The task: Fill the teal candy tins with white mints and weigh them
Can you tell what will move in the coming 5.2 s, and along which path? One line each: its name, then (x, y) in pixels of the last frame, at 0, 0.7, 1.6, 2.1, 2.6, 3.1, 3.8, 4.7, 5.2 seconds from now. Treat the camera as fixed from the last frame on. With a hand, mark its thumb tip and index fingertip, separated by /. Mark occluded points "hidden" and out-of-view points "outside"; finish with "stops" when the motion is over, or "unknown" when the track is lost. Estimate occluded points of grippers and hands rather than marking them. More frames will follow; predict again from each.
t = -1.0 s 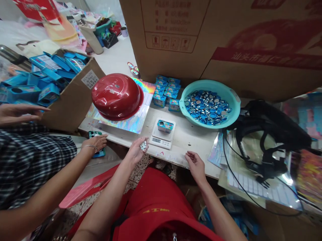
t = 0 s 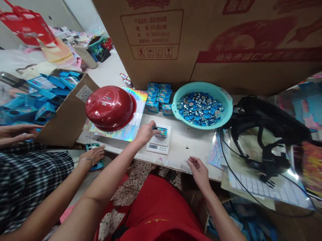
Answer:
handful of white mints: hidden (140, 180) (144, 180) (144, 181) (145, 179) (148, 167) (142, 161) (146, 145) (142, 154)
left hand: (160, 130)/(155, 128) (146, 169)/(145, 171) (149, 168)/(148, 174) (149, 169)/(149, 174) (150, 169)/(151, 171) (153, 157)/(155, 159) (145, 148)/(147, 151) (144, 133)/(149, 134) (144, 143)/(145, 143)
right hand: (188, 160)/(189, 157) (186, 164)/(187, 162) (185, 166)/(186, 163) (183, 165)/(185, 162) (182, 164)/(184, 162) (181, 163)/(183, 160) (159, 138)/(165, 127) (162, 140)/(159, 134) (160, 136)/(163, 130)

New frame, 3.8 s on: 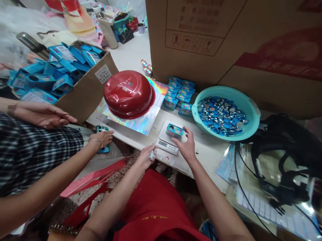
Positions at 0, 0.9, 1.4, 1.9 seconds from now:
handful of white mints: (152, 155) (161, 141) (154, 149) (134, 184)
left hand: (157, 143)/(158, 147) (162, 129)/(166, 131) (159, 139)/(159, 139) (140, 171)/(140, 175)
right hand: (174, 136)/(182, 126) (180, 140)/(179, 133) (177, 135)/(180, 129) (191, 158)/(194, 153)

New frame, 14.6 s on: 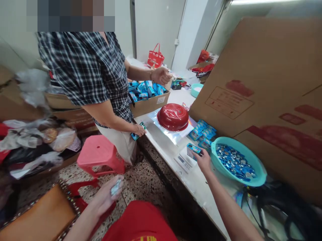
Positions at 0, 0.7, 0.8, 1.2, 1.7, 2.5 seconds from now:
teal candy tin: (194, 151) (154, 142) (153, 141) (154, 142) (155, 157) (155, 156)
handful of white mints: (116, 187) (145, 139) (144, 138) (139, 133) (141, 140) (144, 151)
left hand: (122, 174)/(124, 176) (154, 133)/(152, 135) (153, 133)/(152, 136) (147, 122)/(145, 129) (155, 165)/(156, 158) (152, 140)/(150, 149)
right hand: (191, 150)/(195, 148) (154, 142)/(156, 139) (152, 142)/(154, 139) (153, 145)/(156, 141) (158, 160)/(159, 150) (153, 158)/(157, 154)

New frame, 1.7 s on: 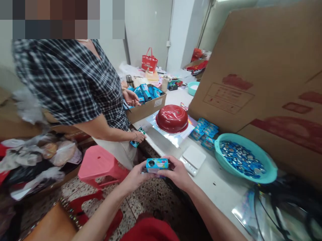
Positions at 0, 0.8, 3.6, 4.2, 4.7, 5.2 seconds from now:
teal candy tin: (157, 165) (157, 163) (216, 184) stops
handful of white mints: (139, 150) (144, 162) hidden (153, 176) (167, 181) hidden
left hand: (157, 177)/(157, 168) (152, 149)/(150, 158) (172, 155)/(168, 156) (161, 167)/(157, 174) (176, 174)/(172, 178) (186, 174)/(186, 165)
right hand: (159, 171)/(160, 159) (155, 168)/(158, 162) (197, 149)/(203, 150) (191, 195)/(192, 192) (215, 195)/(226, 198) (212, 184)/(223, 186)

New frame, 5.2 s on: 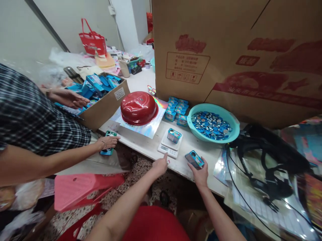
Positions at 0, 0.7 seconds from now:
teal candy tin: (194, 160) (185, 201)
right hand: (190, 163)/(199, 159) (182, 204)/(184, 196)

